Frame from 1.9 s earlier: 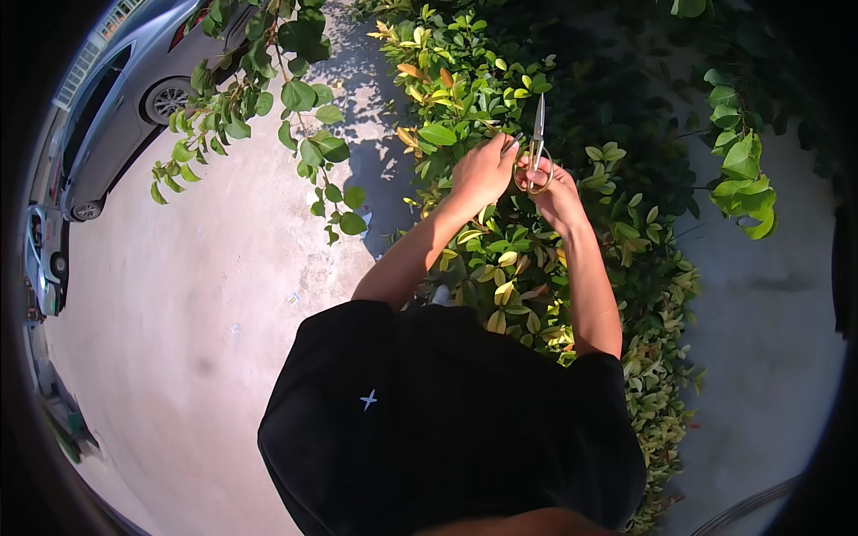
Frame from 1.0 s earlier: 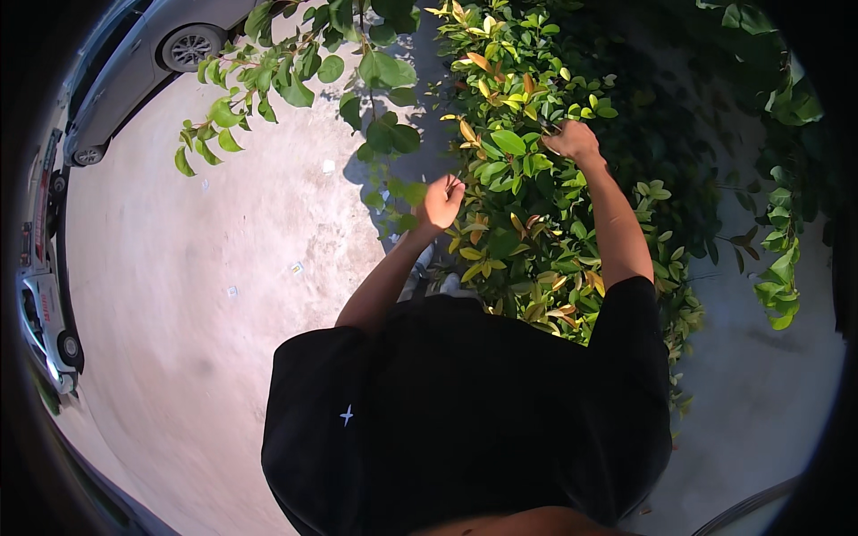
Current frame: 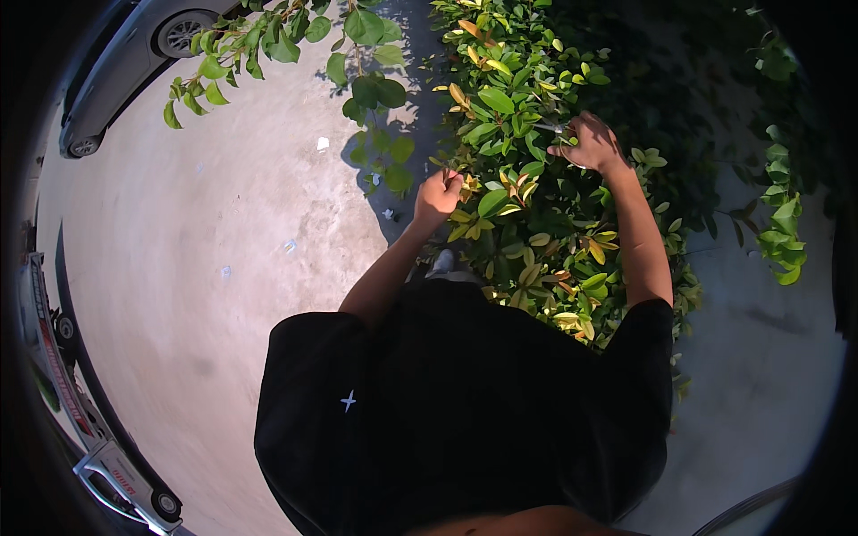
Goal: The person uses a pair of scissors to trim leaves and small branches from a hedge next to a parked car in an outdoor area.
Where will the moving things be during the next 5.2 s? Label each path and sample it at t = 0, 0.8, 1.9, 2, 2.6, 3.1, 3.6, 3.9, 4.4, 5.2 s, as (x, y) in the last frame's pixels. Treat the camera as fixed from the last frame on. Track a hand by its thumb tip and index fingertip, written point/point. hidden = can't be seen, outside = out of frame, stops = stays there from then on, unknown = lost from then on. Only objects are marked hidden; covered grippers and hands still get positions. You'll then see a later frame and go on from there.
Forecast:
gold-handled scissors: (560, 130) (510, 126) (506, 117) (496, 121) (453, 224) (455, 223) (447, 243) (453, 217) (431, 278) (441, 264)
blue-handled scissors: (445, 180) (431, 197) (413, 200) (404, 207) (379, 225) (355, 251) (367, 253) (358, 264) (379, 249) (394, 244)
left hand: (459, 177)/(457, 182) (446, 202)/(442, 204) (429, 198)/(431, 204) (418, 205)/(421, 210) (391, 227)/(393, 234) (366, 253)/(369, 256) (381, 259)/(382, 263) (371, 266)/(371, 270) (389, 253)/(391, 258) (406, 249)/(408, 253)
right hand: (555, 151)/(577, 134) (502, 135)/(524, 142) (509, 132)/(526, 117) (498, 134)/(514, 119) (451, 209)/(445, 241) (456, 199)/(450, 221) (445, 227)/(444, 252) (449, 197)/(449, 221) (426, 268)/(422, 287) (431, 254)/(441, 276)

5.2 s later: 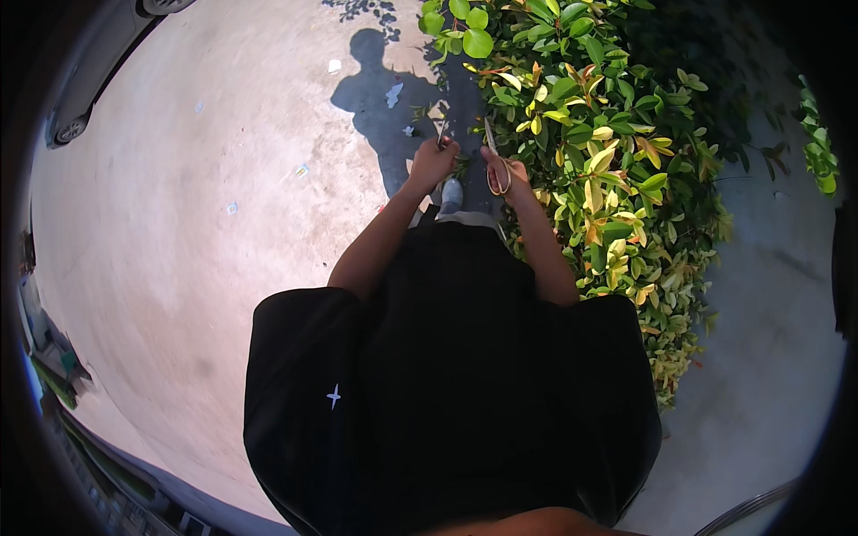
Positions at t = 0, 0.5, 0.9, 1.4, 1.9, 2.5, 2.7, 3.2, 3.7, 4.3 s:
gold-handled scissors: (495, 159) (523, 216) (576, 185) (479, 218) (466, 195) (343, 114) (300, 107) (253, 31) outside outside
blue-handled scissors: (441, 139) (454, 164) (450, 174) (443, 210) (430, 197) (317, 128) (277, 122) (226, 49) outside outside
left hand: (455, 144)/(456, 149) (468, 174)/(465, 182) (466, 182)/(467, 187) (461, 213)/(462, 219) (446, 196)/(450, 204) (329, 127)/(333, 131) (289, 115)/(295, 120) (233, 38)/(241, 41) outside outside
right hand: (484, 148)/(493, 173) (543, 210)/(510, 217) (595, 175)/(567, 192) (467, 220)/(478, 237) (448, 201)/(454, 213) (337, 131)/(341, 135) (298, 119)/(302, 118) (257, 44)/(261, 37) outside outside

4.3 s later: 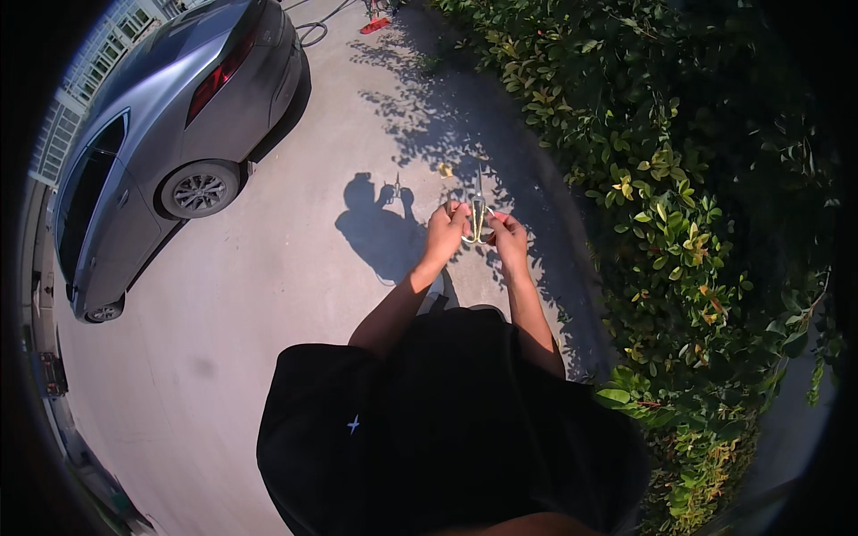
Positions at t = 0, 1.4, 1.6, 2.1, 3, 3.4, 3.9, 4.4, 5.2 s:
gold-handled scissors: (479, 212) (624, 190) (637, 190) (651, 196) (671, 190) (665, 189) (607, 176) (589, 147) (586, 161)
blue-handled scissors: (448, 210) (602, 175) (615, 178) (629, 180) (645, 177) (652, 176) (580, 175) (570, 152) (561, 151)
left hand: (464, 205)/(469, 216) (617, 180)/(616, 187) (631, 183)/(629, 191) (644, 184)/(638, 191) (662, 177)/(659, 190) (661, 177)/(660, 191) (599, 167)/(596, 177) (581, 146)/(582, 152) (580, 134)/(577, 144)
right hand: (492, 213)/(488, 216) (634, 186)/(631, 194) (646, 192)/(644, 202) (659, 200)/(659, 211) (675, 187)/(675, 192) (672, 189)/(667, 188) (621, 175)/(627, 185) (591, 152)/(583, 150) (586, 162)/(581, 169)

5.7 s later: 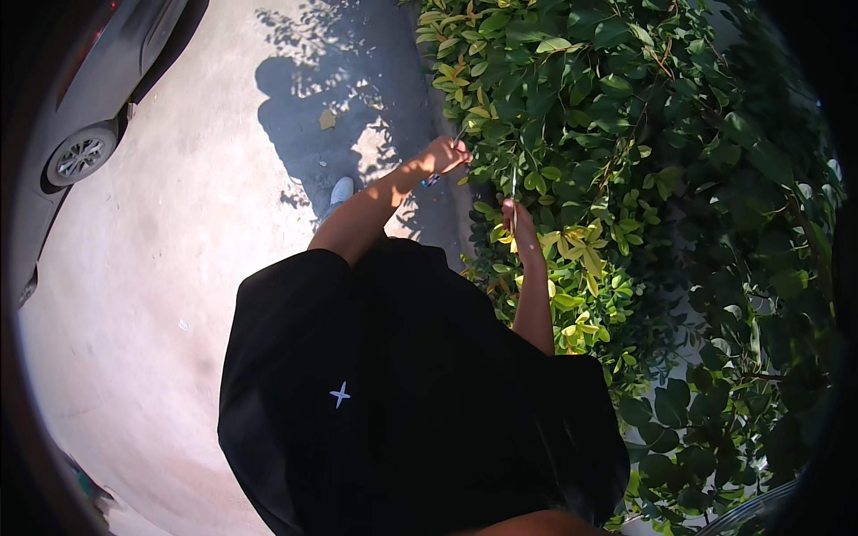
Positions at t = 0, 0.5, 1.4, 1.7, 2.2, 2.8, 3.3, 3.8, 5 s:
gold-handled scissors: (513, 198) (507, 177) (521, 141) (523, 95) (518, 92) (536, 108) (531, 127) (558, 93) (548, 36)
blue-handled scissors: (446, 155) (452, 126) (464, 65) (466, 66) (461, 71) (420, 106) (523, 41) (523, 55) outside
dark green leafy sprig: hidden hidden (394, 61) (389, 66) (392, 73) (363, 120) hidden hidden hidden
left hand: (468, 155)/(465, 161) (523, 95)/(496, 64) (485, 56)/(487, 64) (495, 57)/(491, 68) (489, 61)/(488, 69) (450, 92)/(450, 94) (549, 47)/(535, 31) (542, 71)/(530, 72) outside
right hand: (506, 200)/(503, 213) (505, 187)/(496, 192) (514, 131)/(506, 144) (514, 83)/(511, 102) (510, 82)/(514, 106) (525, 97)/(525, 110) (520, 119)/(516, 125) (549, 82)/(548, 116) (541, 15)/(523, 40)

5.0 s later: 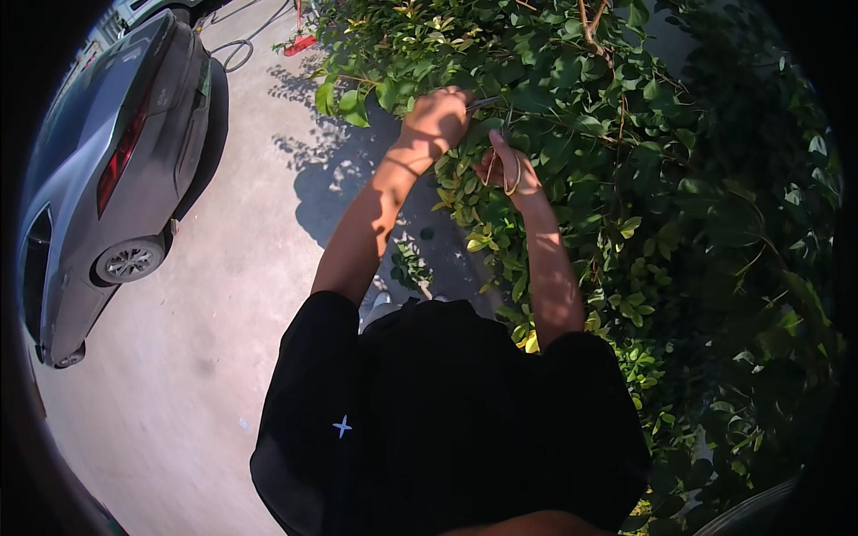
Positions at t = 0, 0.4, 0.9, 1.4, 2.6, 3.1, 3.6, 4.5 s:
gold-handled scissors: (504, 154) (497, 161) (499, 181) (490, 187) (485, 218) (486, 230) (491, 236) (511, 283)
blue-handled scissors: (466, 106) (462, 126) (450, 146) (450, 170) (447, 202) (444, 201) (449, 209) (487, 261)
long leafy branch tip: (369, 96) (366, 120) (375, 146) (374, 166) (380, 213) (387, 216) (387, 219) (434, 239)
left hand: (462, 115)/(466, 112) (462, 128)/(460, 123) (465, 143)/(462, 149) (464, 164)/(460, 172) (459, 197)/(456, 197) (463, 197)/(467, 203) (467, 210)/(465, 214) (502, 264)/(502, 268)
right hand: (491, 137)/(485, 165) (486, 143)/(490, 176) (498, 162)/(490, 196) (483, 166)/(485, 196) (468, 213)/(485, 238) (483, 215)/(485, 242) (477, 234)/(491, 258) (511, 268)/(498, 276)

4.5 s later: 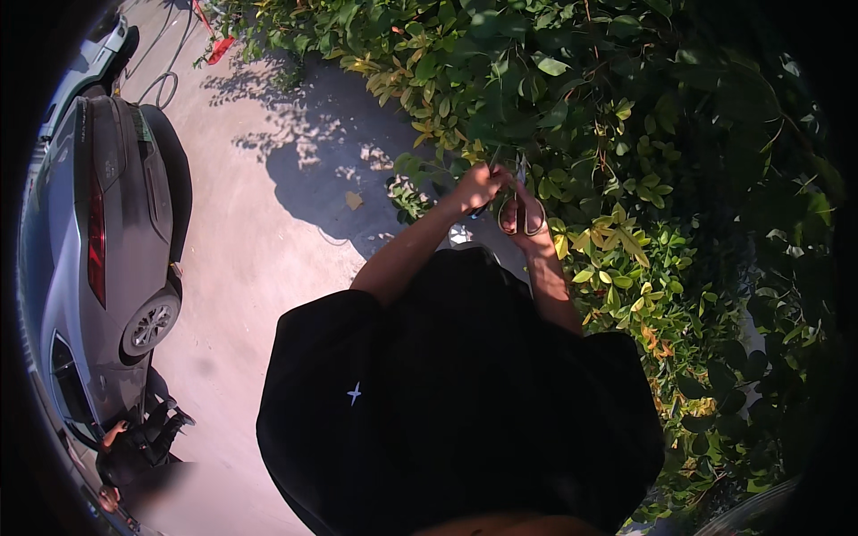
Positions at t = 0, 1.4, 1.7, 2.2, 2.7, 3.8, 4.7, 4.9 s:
gold-handled scissors: (520, 196) (543, 247) (528, 235) (521, 246) (514, 267) (592, 244) (516, 239) (514, 225)
blue-handled scissors: (488, 180) hidden hidden (459, 172) (444, 225) (505, 247) (476, 231) (454, 196)
left hand: (505, 178)/(507, 183) (533, 208)/(531, 210) (531, 204)/(528, 201) (476, 174)/(474, 172) (445, 194)/(443, 187) (531, 244)/(530, 246) (494, 213)/(495, 217) (473, 174)/(461, 172)
right hand: (516, 180)/(505, 193) (529, 252)/(552, 255) (520, 241)/(540, 245) (510, 252)/(527, 267) (504, 253)/(508, 266) (588, 255)/(602, 256) (514, 235)/(521, 242) (512, 214)/(504, 229)

